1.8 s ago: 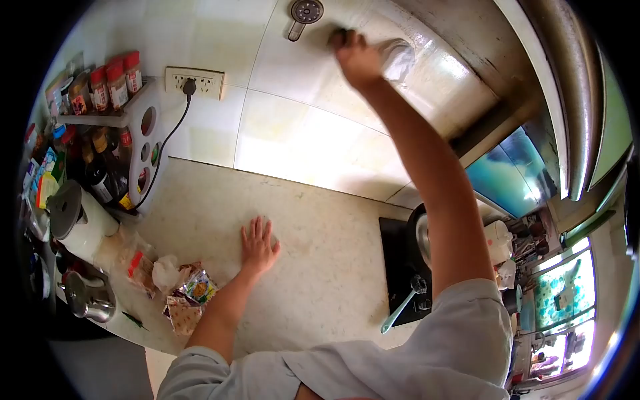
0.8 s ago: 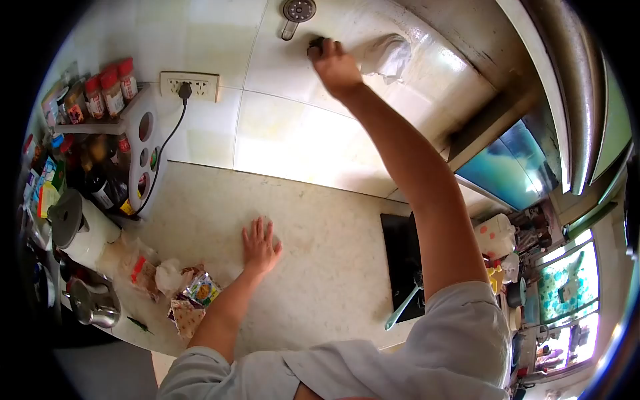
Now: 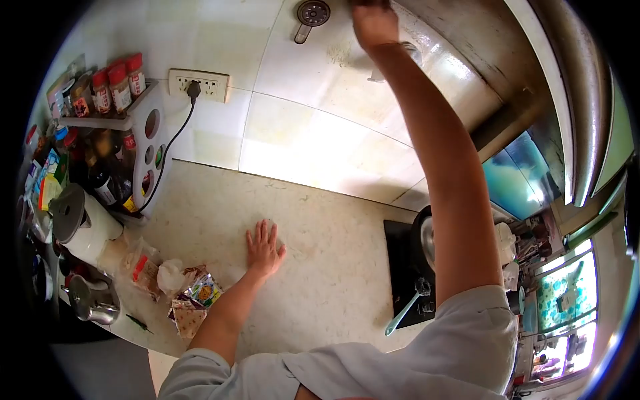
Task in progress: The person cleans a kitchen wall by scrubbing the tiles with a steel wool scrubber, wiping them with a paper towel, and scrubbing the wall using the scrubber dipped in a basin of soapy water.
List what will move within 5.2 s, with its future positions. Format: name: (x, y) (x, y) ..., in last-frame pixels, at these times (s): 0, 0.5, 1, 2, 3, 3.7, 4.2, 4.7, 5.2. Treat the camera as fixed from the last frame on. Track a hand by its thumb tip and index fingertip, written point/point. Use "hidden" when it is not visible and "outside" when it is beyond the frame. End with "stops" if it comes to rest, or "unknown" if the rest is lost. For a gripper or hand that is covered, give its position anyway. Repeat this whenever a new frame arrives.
steel wool scrubber: (368, 3) outside (341, 30) (352, 32) (374, 5) outside outside outside outside
right hand: (364, 5)/outside (348, 0)/outside (352, 44)/(334, 30) (350, 42)/(351, 35) (377, 13)/(371, 1) outside outside outside outside

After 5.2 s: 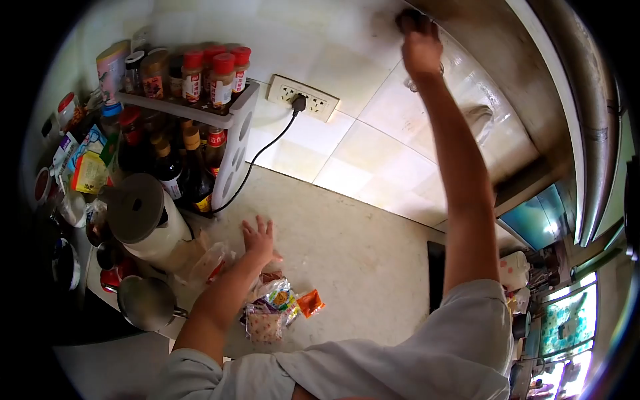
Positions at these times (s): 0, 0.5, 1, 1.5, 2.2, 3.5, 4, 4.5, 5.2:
steel wool scrubber: (411, 21) (340, 40) (386, 13) (303, 16) (325, 60) hidden (371, 67) (347, 118) (347, 235)
right hand: (410, 33)/(401, 18) (349, 53)/(340, 42) (380, 30)/(371, 17) (306, 28)/(298, 20) (325, 68)/(327, 61) (294, 38)/(293, 31) (372, 78)/(368, 70) (348, 126)/(349, 120) (355, 238)/(352, 223)

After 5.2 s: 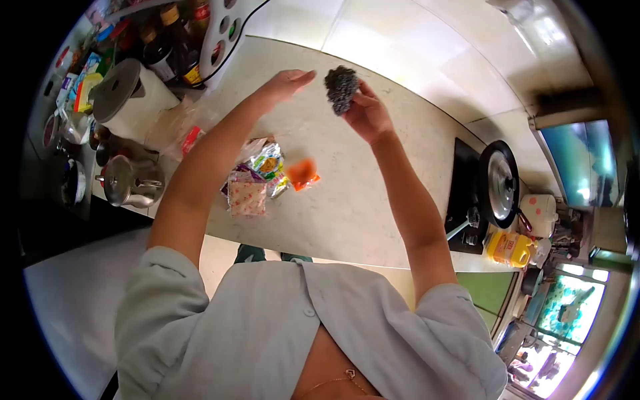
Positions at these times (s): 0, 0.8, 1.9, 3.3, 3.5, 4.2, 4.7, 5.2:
steel wool scrubber: (341, 88) (336, 165) (391, 208) (390, 205) (396, 209) (468, 218) (497, 260) (495, 338)
left hand: (311, 83)/(307, 79) (345, 150)/(345, 155) (395, 197)/(392, 198) (396, 193)/(394, 195) (401, 198)/(399, 200) (468, 202)/(471, 204) (496, 245)/(500, 250) (501, 329)/(500, 335)
right hand: (351, 92)/(349, 76) (470, 243)/(469, 240) (527, 233)/(530, 232) (532, 242)/(530, 246) (535, 244)/(533, 251) (482, 216)/(484, 205) (499, 271)/(509, 261) (501, 342)/(505, 338)

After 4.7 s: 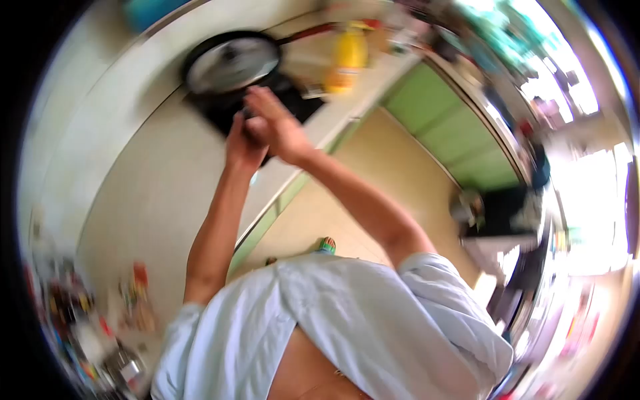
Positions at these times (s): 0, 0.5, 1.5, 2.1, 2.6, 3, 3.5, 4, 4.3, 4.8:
steel wool scrubber: (250, 120) (452, 134) (511, 124) (519, 130) (513, 119) (514, 123) (519, 126) (531, 133) (533, 134) (529, 129)
clear plastic container: hidden hidden hidden (497, 104) (497, 104) (502, 107) (508, 110) (513, 114) (511, 111) (503, 111)
left hand: (235, 115)/(253, 105) (447, 119)/(456, 124) (509, 115)/(511, 120) (494, 82)/(493, 87) (499, 87)/(491, 84) (496, 91)/(498, 86) (486, 78)/(483, 75) (486, 100)/(487, 102) (489, 115)/(490, 118) (487, 111)/(487, 115)
right hand: (250, 129)/(251, 103) (464, 128)/(465, 118) (510, 121)/(513, 124) (520, 129)/(520, 130) (514, 117)/(514, 118) (515, 120)/(514, 121) (520, 125)/(518, 125) (533, 132)/(531, 132) (534, 133)/(533, 134) (531, 129)/(530, 129)

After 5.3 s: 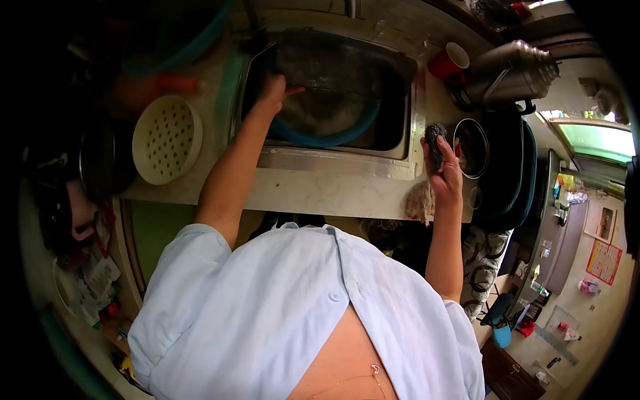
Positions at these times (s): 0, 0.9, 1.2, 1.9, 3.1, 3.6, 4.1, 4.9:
steel wool scrubber: (436, 143) (433, 149) (425, 158) (418, 168) (395, 112) (374, 115) (386, 108) (407, 101)
blue plastic basin: (322, 98) (322, 98) (322, 98) (322, 98) (322, 98) (310, 88) (317, 93) (323, 105)
clear plastic container: (328, 72) (405, 81) (435, 95) (449, 88) (409, 73) (409, 73) (409, 73) hidden
left hand: (287, 78)/(290, 64) (358, 72)/(390, 38) (430, 65)/(463, 69) (459, 61)/(491, 80) (313, 106)/(308, 98) (265, 78)/(274, 64) (272, 84)/(265, 66) (270, 108)/(264, 91)
right hand: (441, 140)/(437, 135) (439, 145)/(435, 141) (430, 157)/(427, 152) (422, 167)/(420, 161) (397, 110)/(396, 105) (371, 106)/(372, 104) (382, 99)/(384, 100) (403, 93)/(403, 96)

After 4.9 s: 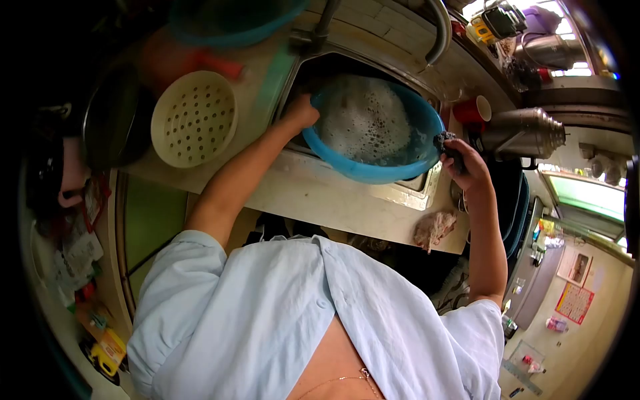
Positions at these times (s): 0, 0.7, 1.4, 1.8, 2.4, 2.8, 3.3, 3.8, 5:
steel wool scrubber: (449, 148) (395, 199) (158, 373) (149, 396) outside (129, 390) (123, 391) outside hidden
blue plastic basin: (373, 130) (291, 158) (158, 364) (165, 399) outside (138, 387) (134, 382) stops
left hand: (314, 116)/(309, 97) (218, 234)/(202, 220) outside outside outside outside outside outside (146, 399)/(137, 399)
right hand: (447, 140)/(446, 143) (393, 196)/(387, 191) (155, 376)/(154, 372) (149, 399)/(148, 396) outside (129, 392)/(129, 390) (125, 392)/(120, 391) outside unknown

